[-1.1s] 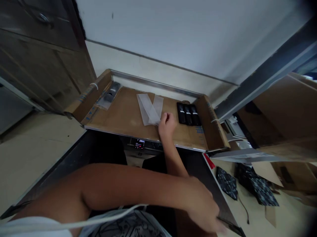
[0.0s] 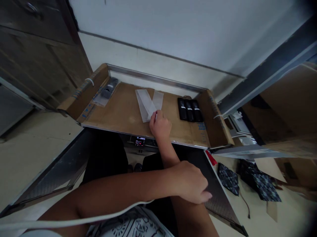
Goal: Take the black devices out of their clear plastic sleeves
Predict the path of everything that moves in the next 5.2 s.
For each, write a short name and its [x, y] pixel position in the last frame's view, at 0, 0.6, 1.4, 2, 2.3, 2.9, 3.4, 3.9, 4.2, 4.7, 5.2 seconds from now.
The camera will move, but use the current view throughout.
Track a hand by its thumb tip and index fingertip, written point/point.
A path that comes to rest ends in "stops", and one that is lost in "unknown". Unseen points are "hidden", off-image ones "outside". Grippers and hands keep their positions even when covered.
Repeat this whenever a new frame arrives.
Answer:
clear plastic sleeve: [148, 104] [148, 104] [148, 104] [148, 104] [148, 103] [147, 103] [151, 102] [146, 97] [147, 97] [149, 104] [147, 103]
left hand: [209, 192]/[195, 183] [198, 183]/[188, 177] [211, 203]/[192, 192] [172, 139]/[173, 148] [136, 109]/[139, 106] [141, 111]/[143, 106] [142, 111]/[143, 105] [140, 107]/[144, 100] [140, 108]/[144, 100] [142, 111]/[144, 102] [142, 106]/[144, 100]
right hand: [154, 114]/[155, 115] [154, 114]/[155, 116] [155, 115]/[156, 117] [156, 119]/[155, 112] [156, 120]/[154, 113] [154, 119]/[153, 113] [161, 114]/[159, 112] [159, 106]/[157, 106] [161, 104]/[159, 104] [155, 116]/[153, 115] [152, 119]/[149, 115]

